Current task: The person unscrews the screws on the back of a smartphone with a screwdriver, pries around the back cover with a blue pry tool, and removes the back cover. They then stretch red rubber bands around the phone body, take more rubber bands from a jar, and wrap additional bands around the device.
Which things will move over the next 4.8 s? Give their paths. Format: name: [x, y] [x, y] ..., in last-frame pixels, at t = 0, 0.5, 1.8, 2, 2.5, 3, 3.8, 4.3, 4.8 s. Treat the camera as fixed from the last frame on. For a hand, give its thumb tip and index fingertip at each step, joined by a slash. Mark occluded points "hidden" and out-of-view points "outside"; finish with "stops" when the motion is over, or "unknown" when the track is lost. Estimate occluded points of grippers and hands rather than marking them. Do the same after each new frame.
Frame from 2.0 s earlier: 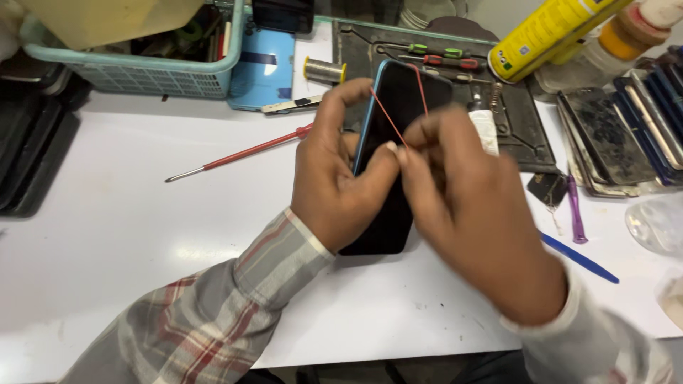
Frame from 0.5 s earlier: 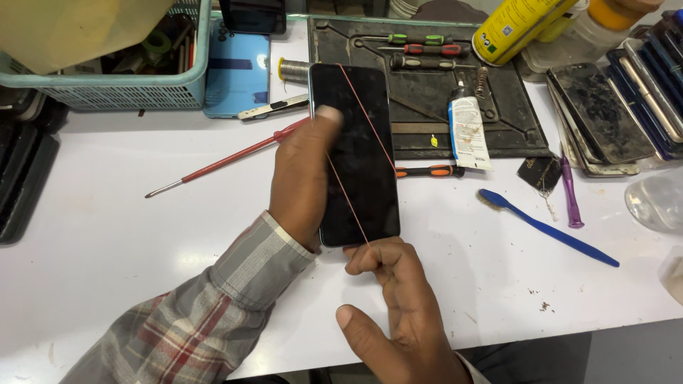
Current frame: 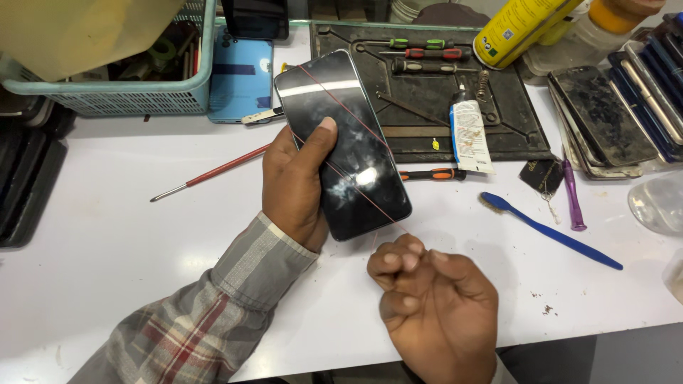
black-screen smartphone with blue frame: [343, 145] [342, 146] [349, 154] [366, 165] [387, 185] [386, 187] [379, 184] [397, 209] [397, 226]
red rubber band: [344, 107] [346, 110] [355, 104] [383, 120] [410, 150] [409, 156] [412, 151] [429, 211] [456, 121]
left hand: [327, 122]/[335, 119] [329, 124]/[337, 118] [341, 126]/[346, 125] [360, 142]/[371, 137] [383, 165]/[394, 152] [387, 171]/[395, 156] [380, 169]/[387, 152] [407, 203]/[416, 180] [414, 214]/[419, 194]
right hand: [437, 258]/[418, 253] [382, 285]/[378, 258] [403, 280]/[415, 236] [425, 239]/[419, 202] [428, 221]/[418, 231] [419, 224]/[422, 240] [435, 223]/[431, 233] [497, 178]/[489, 186] [472, 125]/[445, 95]

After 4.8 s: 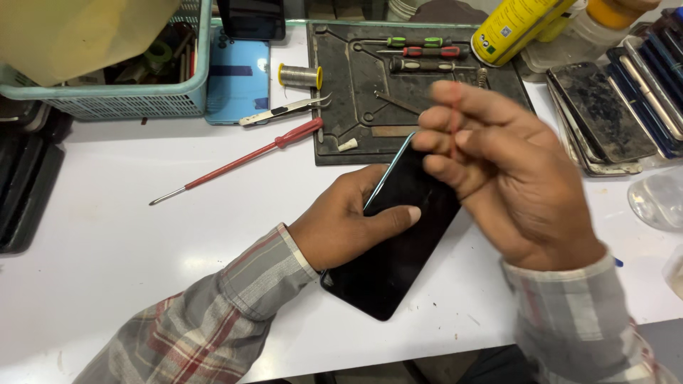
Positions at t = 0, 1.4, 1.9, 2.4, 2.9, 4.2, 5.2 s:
black-screen smartphone with blue frame: [397, 226] [398, 179] [409, 194] [414, 220] [392, 203] [380, 195] [377, 186]
red rubber band: [455, 121] [418, 163] [419, 186] [429, 211] [414, 184] [393, 159] [387, 158]
left hand: [413, 215]/[419, 193] [375, 164]/[384, 112] [394, 194]/[406, 129] [409, 220]/[429, 152] [401, 197]/[400, 154] [365, 169]/[368, 146] [363, 162]/[359, 139]
right hand: [470, 124]/[443, 94] [636, 226]/[620, 256] [567, 168]/[451, 159] [449, 145]/[429, 211] [424, 171]/[412, 188] [443, 153]/[424, 112] [421, 181]/[425, 110]

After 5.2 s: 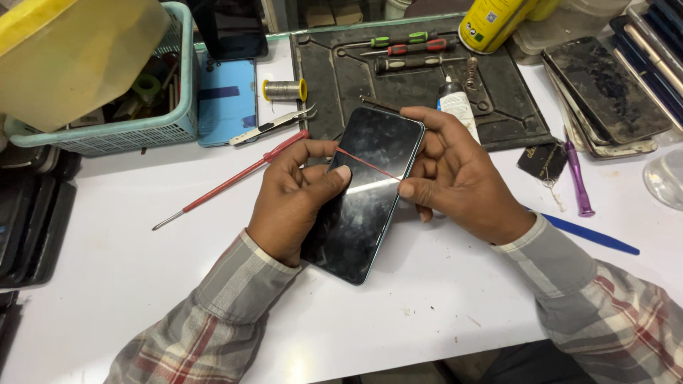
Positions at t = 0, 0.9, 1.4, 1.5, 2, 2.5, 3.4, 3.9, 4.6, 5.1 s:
black-screen smartphone with blue frame: [363, 194] [367, 194] [377, 188] [379, 190] [388, 174] [389, 176] [392, 187] [386, 189] [372, 180] [369, 184]
red rubber band: [369, 165] [374, 171] [374, 164] [371, 166] [387, 148] [386, 150] [388, 164] [376, 168] [364, 156] [361, 160]
left hand: [345, 172]/[343, 148] [349, 173]/[350, 158] [356, 176]/[368, 169] [354, 179]/[366, 170] [357, 183]/[353, 156] [358, 182]/[353, 157] [360, 189]/[351, 169] [363, 181]/[359, 166] [361, 193]/[363, 164] [349, 209]/[356, 173]
right hand: [404, 186]/[404, 113] [412, 162]/[404, 114] [417, 147]/[408, 170] [409, 156]/[410, 185] [428, 136]/[413, 165] [431, 135]/[411, 167] [426, 141]/[414, 171] [409, 157]/[398, 172] [416, 157]/[402, 172] [464, 122]/[480, 106]

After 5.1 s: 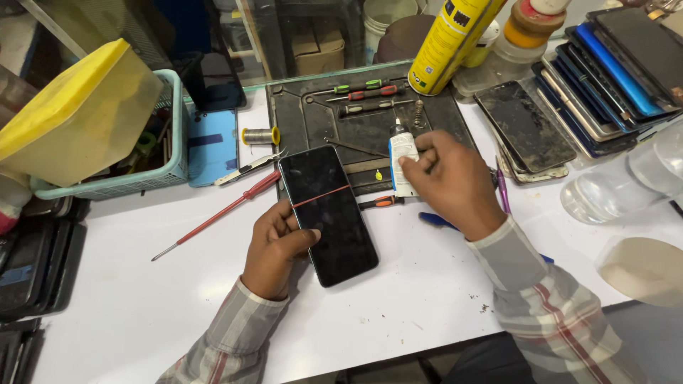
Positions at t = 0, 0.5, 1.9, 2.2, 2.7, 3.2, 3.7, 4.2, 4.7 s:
black-screen smartphone with blue frame: [329, 215] [316, 218] [260, 238] [240, 245] [15, 182] outside outside [47, 173] [275, 147]
red rubber band: [321, 196] [315, 195] [271, 202] [260, 204] [71, 132] [1, 124] [35, 151] [80, 128] [289, 104]
white and blue glue tube: [403, 160] [419, 143] [469, 146] stops
clear plastic jar of rubber bands: outside outside outside outside outside outside [3, 82] outside [74, 199]
round silver jar lid: outside outside outside outside outside outside outside outside [34, 101]
left hand: [312, 237]/[319, 207] [310, 233]/[316, 203] [270, 218]/[277, 200] [259, 225]/[265, 209] outside [9, 68]/outside [23, 88]/outside outside [82, 178]/outside
right hand: [401, 163]/[416, 147] [414, 172]/[439, 138] [344, 287]/[338, 265] [290, 217]/[287, 211] [131, 141]/[139, 157] [68, 131]/[73, 142] [99, 154]/[103, 161] [136, 135]/[136, 143] [330, 123]/[318, 128]

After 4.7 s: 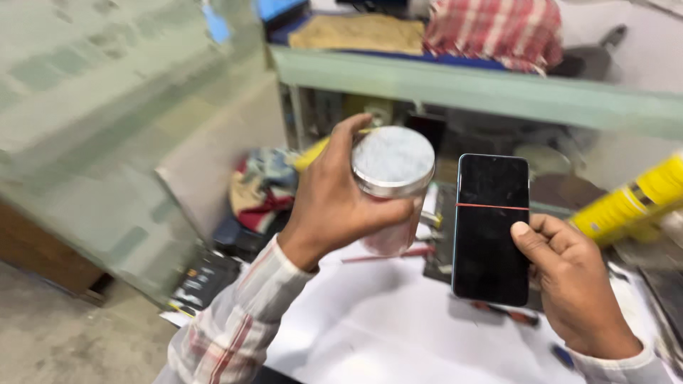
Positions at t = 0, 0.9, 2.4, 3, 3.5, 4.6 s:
black-screen smartphone with blue frame: [491, 229] [522, 330] [566, 337] stops
red rubber band: [492, 207] [512, 310] [539, 321] stops
clear plastic jar of rubber bands: [390, 208] [440, 316] [442, 355] [434, 360] [391, 352] [394, 356]
round silver jar lid: [393, 158] [456, 290] [508, 374] outside [479, 316] [458, 309]
left hand: [409, 201]/[363, 115] [467, 342]/[416, 253] outside/[462, 329] outside/[451, 316] outside/[397, 307] outside/[411, 316]
right hand: [521, 231]/[505, 230] [519, 332]/[542, 340] outside/[467, 381] outside/[462, 336] [452, 345]/[472, 289] outside/[389, 383]

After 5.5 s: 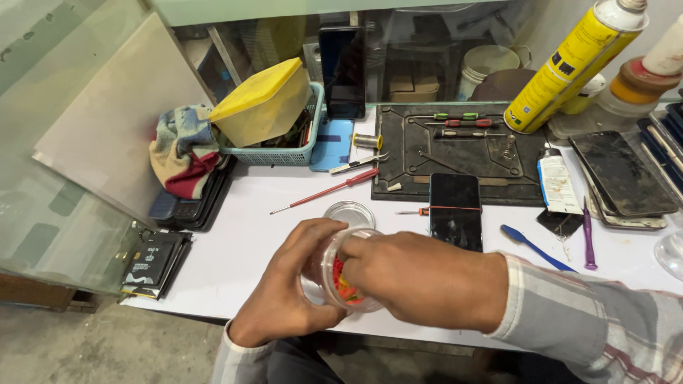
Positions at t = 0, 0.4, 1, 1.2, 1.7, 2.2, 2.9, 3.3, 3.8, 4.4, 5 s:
black-screen smartphone with blue frame: [456, 217] [456, 217] [456, 217] [456, 217] [456, 217] [456, 217] [456, 217] [456, 217] [456, 217] [469, 223] [474, 210]
red rubber band: [456, 208] [456, 208] [456, 208] [456, 208] [456, 208] [456, 208] [456, 208] [456, 208] [456, 208] [454, 207] [444, 197]
clear plastic jar of rubber bands: [341, 270] [329, 264] [328, 259] [326, 255] [290, 226] stops
red rubber band: hidden hidden hidden hidden [299, 229] [301, 221] [453, 207] [446, 241] [485, 239] hidden hidden
left hand: [339, 312]/[346, 227] [333, 306]/[326, 222] [336, 302]/[318, 220] [334, 297]/[311, 215] [306, 264]/[265, 203] [301, 245]/[289, 240] [306, 237]/[247, 197] [440, 239]/[440, 242] [467, 237]/[461, 244] [450, 226]/[425, 222] [448, 209]/[418, 188]
right hand: [386, 288]/[364, 280] [350, 273]/[346, 257] [350, 255]/[348, 242] [350, 239]/[342, 227] [318, 231]/[313, 226] [307, 210]/[304, 214] [470, 200]/[457, 208] [463, 241]/[451, 244] [540, 217]/[530, 234] [469, 239]/[484, 225] [499, 234]/[495, 220]

